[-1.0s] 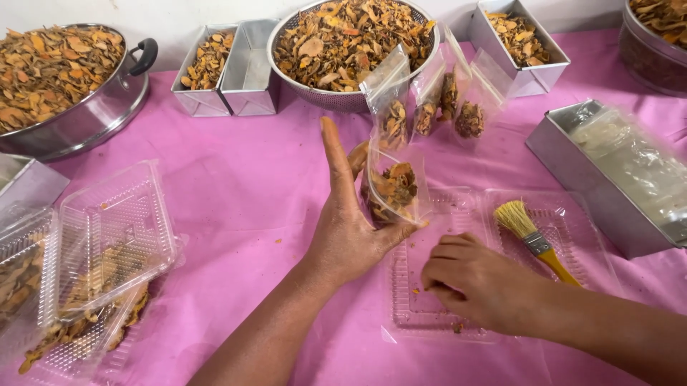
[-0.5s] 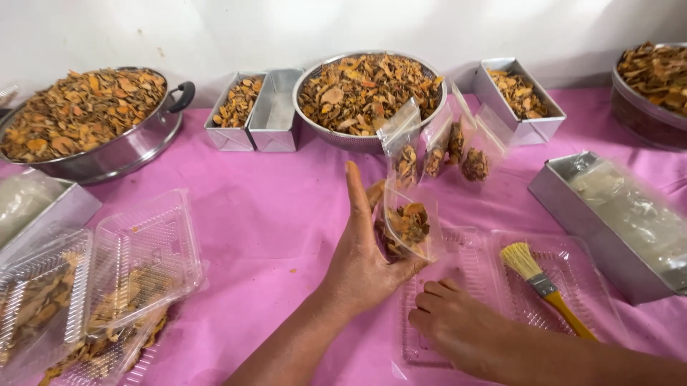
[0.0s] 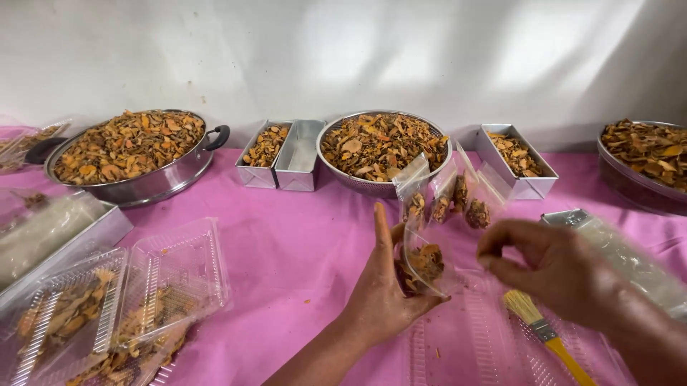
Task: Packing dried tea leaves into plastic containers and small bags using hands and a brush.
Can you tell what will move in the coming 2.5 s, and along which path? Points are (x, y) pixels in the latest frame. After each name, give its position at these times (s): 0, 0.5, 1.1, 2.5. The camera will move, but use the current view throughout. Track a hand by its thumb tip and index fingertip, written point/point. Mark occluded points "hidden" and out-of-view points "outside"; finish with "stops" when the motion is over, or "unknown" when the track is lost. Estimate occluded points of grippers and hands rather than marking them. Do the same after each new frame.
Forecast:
small clear zip bag of dried tea leaves: (424, 265) (418, 271) (434, 239) (448, 265)
left hand: (452, 301)/(373, 207) (452, 294)/(408, 217) (397, 245)/(400, 224) (459, 319)/(410, 226)
right hand: (481, 272)/(475, 268) (428, 298)/(412, 273) (486, 234)/(462, 223) (475, 275)/(444, 255)

